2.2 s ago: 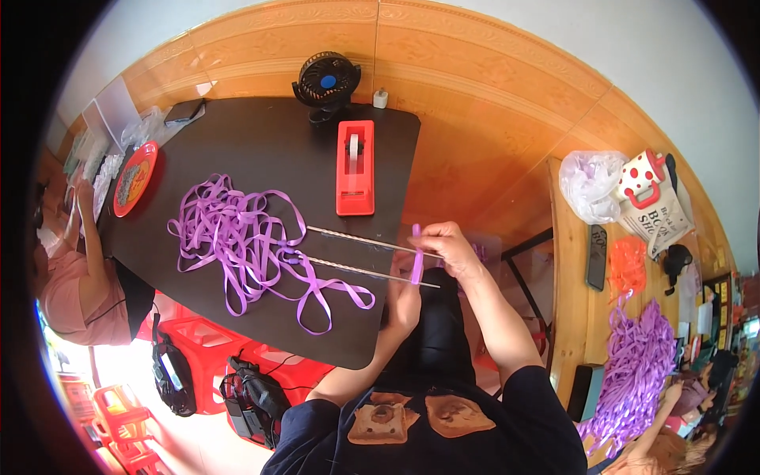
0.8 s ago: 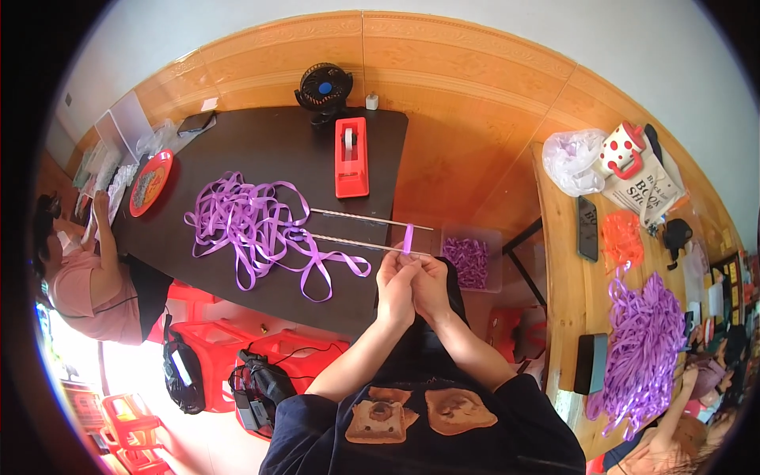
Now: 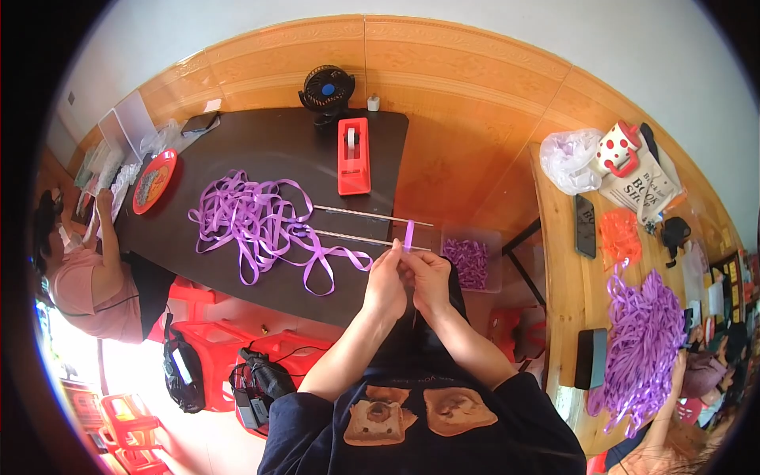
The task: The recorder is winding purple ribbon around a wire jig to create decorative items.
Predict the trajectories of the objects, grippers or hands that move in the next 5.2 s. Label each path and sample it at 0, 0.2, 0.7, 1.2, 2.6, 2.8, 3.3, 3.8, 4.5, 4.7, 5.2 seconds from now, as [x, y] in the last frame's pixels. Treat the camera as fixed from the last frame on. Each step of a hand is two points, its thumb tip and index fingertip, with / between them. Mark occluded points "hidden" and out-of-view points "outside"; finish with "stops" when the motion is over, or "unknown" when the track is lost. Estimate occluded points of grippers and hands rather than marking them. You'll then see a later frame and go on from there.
piece of clear tape: hidden hidden hidden hidden [365, 183] [393, 187] [410, 232] hidden hidden hidden hidden
right hand: [405, 252]/[403, 258] [406, 250]/[404, 257] [430, 256]/[428, 261] [365, 161]/[370, 166] [369, 188]/[371, 192] [399, 198]/[400, 201] [416, 233]/[422, 241] [413, 235]/[424, 242] [408, 233]/[423, 235] [414, 236]/[418, 242] [420, 242]/[414, 242]

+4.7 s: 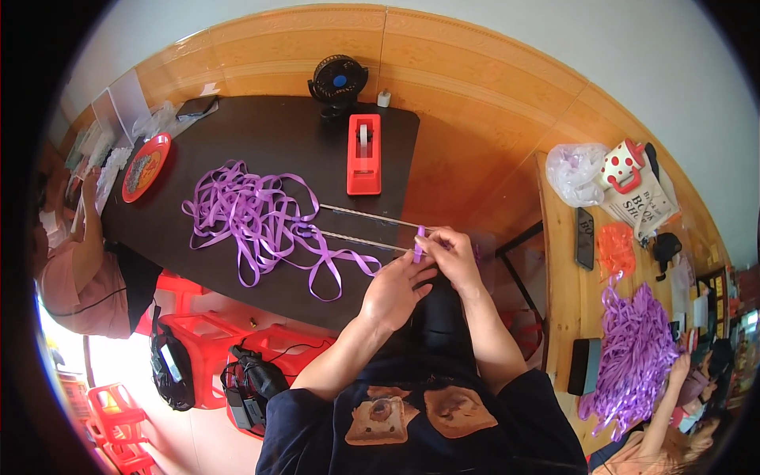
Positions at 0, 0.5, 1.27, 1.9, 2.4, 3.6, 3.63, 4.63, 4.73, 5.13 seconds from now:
right hand: [422, 241]/[425, 247] [426, 246]/[420, 246] [426, 242]/[420, 226] [422, 239]/[429, 210] [423, 240]/[417, 214] [439, 233]/[413, 207] [437, 233]/[414, 208] [420, 241]/[422, 213] [415, 241]/[410, 213] [397, 229]/[394, 213]

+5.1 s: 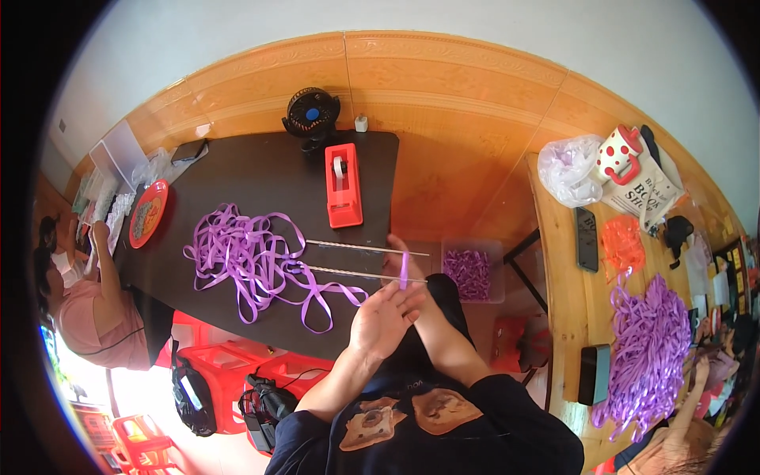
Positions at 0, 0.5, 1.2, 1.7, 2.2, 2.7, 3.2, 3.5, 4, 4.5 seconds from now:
purple ribbon loop: [404, 270] [420, 276] hidden hidden hidden hidden hidden hidden hidden hidden
purple ribbon loop: [317, 290] [317, 290] [317, 290] [334, 293] [327, 293] [330, 287] [356, 302] [418, 315] [428, 332] [436, 323]
left hand: [383, 289]/[404, 283] [425, 330]/[445, 319] [340, 468]/[349, 472] [342, 324]/[342, 316] [246, 251]/[249, 251] [279, 266]/[271, 252] [309, 294]/[300, 268] [397, 330]/[400, 325] [426, 343]/[427, 335] [433, 338]/[438, 335]
right hand: [390, 253]/[387, 237] [427, 257]/[419, 234] [487, 322]/[485, 320] [387, 319]/[379, 313] [363, 328]/[352, 324] [347, 317]/[349, 310] [406, 312]/[401, 312] [449, 309]/[444, 303] [437, 329]/[432, 322] [450, 305]/[446, 298]

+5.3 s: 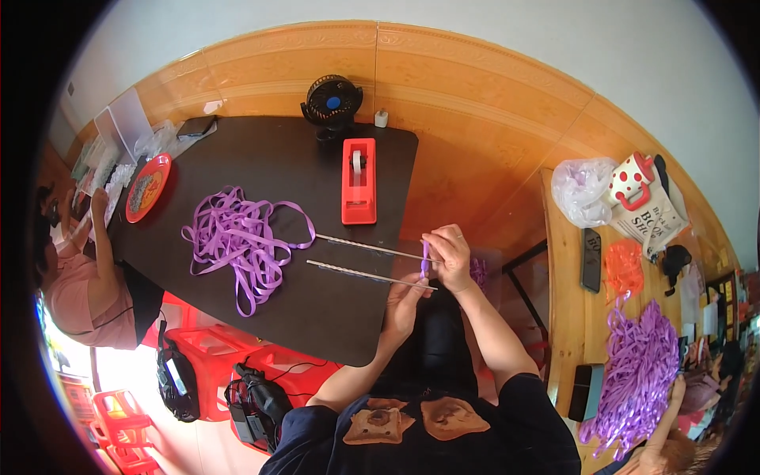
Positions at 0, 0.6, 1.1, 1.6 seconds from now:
purple ribbon loop: [425, 261] [420, 306] [413, 304] [411, 305]
left hand: [422, 283]/[424, 276] [419, 342]/[423, 340] [403, 360]/[409, 358] [397, 372]/[400, 370]
right hand: [429, 244]/[428, 238] [405, 320]/[407, 321] [397, 368]/[397, 368] [398, 369]/[397, 367]

